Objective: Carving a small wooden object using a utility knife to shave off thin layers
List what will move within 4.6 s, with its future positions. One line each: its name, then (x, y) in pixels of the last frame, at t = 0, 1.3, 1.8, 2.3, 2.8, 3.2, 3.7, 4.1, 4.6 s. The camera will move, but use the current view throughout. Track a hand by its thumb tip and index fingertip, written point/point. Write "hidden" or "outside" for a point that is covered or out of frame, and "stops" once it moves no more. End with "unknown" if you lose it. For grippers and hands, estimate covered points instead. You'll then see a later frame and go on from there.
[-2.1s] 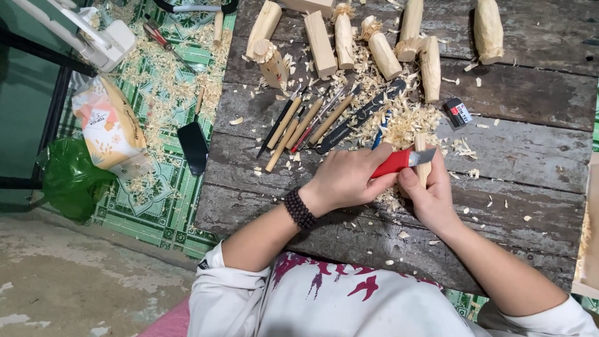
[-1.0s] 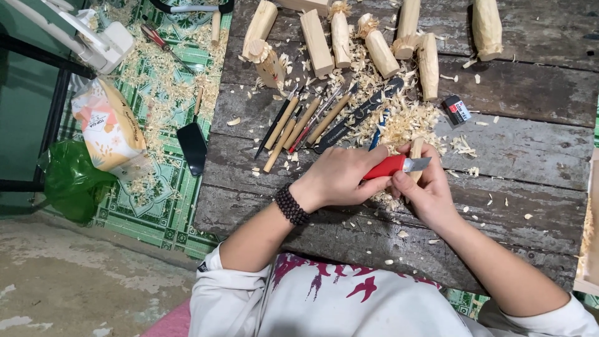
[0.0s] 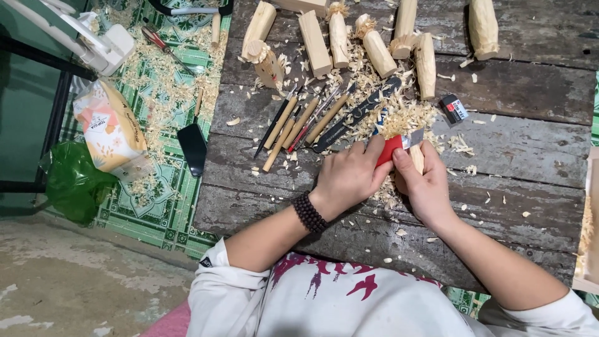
red-handled utility knife: (395, 146) (395, 149) (392, 145) (389, 159) (388, 147) (391, 154) (384, 147) (388, 162) (388, 156)
small tapered wooden carving: (416, 157) (417, 159) (415, 157) (415, 149) (413, 156) (411, 146) (407, 144) (406, 151) (409, 155)
left hand: (392, 164)/(377, 147) (392, 167)/(377, 147) (393, 164)/(377, 146) (388, 173)/(377, 158) (386, 164)/(373, 148) (388, 168)/(380, 156) (385, 163)/(369, 150) (388, 175)/(375, 162) (379, 171)/(373, 151)
right hand: (402, 152)/(400, 154) (402, 152)/(399, 154) (400, 150)/(395, 153) (399, 169)/(401, 143) (392, 159)/(398, 143) (398, 166)/(407, 138) (399, 159)/(398, 132) (393, 177)/(395, 137) (394, 164)/(401, 150)

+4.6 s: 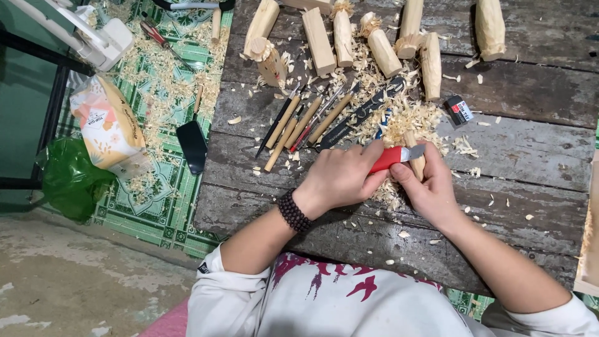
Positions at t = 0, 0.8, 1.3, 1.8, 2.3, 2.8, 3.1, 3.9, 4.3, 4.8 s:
left hand: (385, 172)/(378, 152) (390, 173)/(382, 154) (392, 169)/(383, 156) (392, 164)/(376, 149) (393, 170)/(381, 152) (394, 169)/(384, 153) (396, 166)/(378, 150) (390, 177)/(385, 151) stops
right hand: (399, 165)/(406, 151) (400, 161)/(406, 136) (400, 158)/(407, 139) (406, 154)/(410, 147) (406, 157)/(408, 149) (409, 150)/(406, 151) (410, 148)/(407, 155) (389, 174)/(404, 148) (395, 164)/(405, 141) (393, 167)/(406, 152)

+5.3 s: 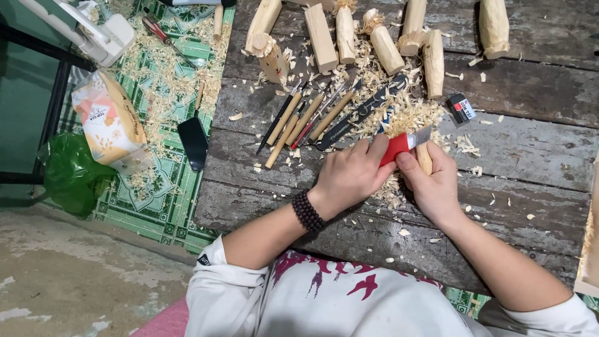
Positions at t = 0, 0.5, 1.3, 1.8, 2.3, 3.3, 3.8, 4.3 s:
red-handled utility knife: (402, 144) (383, 138) (399, 163) (398, 163) (400, 151) (404, 155) (405, 166) (406, 174)
small tapered wooden carving: (423, 155) (406, 167) (437, 144) (423, 153) (422, 157) (423, 158) stops
left hand: (395, 164)/(383, 147) (396, 158)/(392, 155) (405, 180)/(400, 166) (383, 174)/(381, 158) (383, 167)/(377, 151) (384, 165)/(381, 149) (385, 166)/(387, 150) (384, 173)/(389, 156)
right hand: (407, 152)/(410, 159) (402, 175)/(399, 159) (447, 139)/(423, 130) (397, 180)/(403, 143) (397, 158)/(402, 164) (401, 162)/(403, 168) (393, 179)/(410, 164) (388, 187)/(409, 170)

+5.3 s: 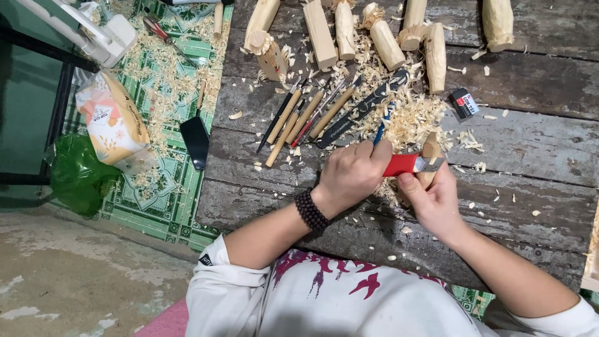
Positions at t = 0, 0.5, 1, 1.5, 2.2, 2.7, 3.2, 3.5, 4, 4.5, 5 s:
red-handled utility knife: (410, 164) (411, 157) (404, 161) (402, 165) (406, 162) (397, 164) (376, 136) (370, 130) (406, 173) (413, 184) (419, 182)
small tapered wooden carving: (429, 158) (429, 156) (426, 157) (422, 158) (427, 153) (423, 155) (407, 159) (410, 156) (458, 156) (446, 167) (451, 161)
left hand: (376, 157)/(378, 160) (374, 155)/(380, 158) (379, 159)/(382, 146) (382, 165)/(378, 152) (374, 160)/(380, 158) (380, 178)/(389, 159) (393, 153)/(391, 144) (387, 148)/(384, 150) (409, 197)/(409, 157) (413, 207)/(409, 167) (419, 203)/(406, 168)
right hand: (408, 169)/(416, 170) (403, 163)/(404, 162) (393, 178)/(409, 167) (394, 174)/(409, 146) (408, 170)/(416, 157) (408, 171)/(416, 142) (406, 173)/(401, 153) (419, 164)/(405, 139) (488, 134)/(445, 153) (478, 144)/(424, 142) (487, 143)/(434, 138)

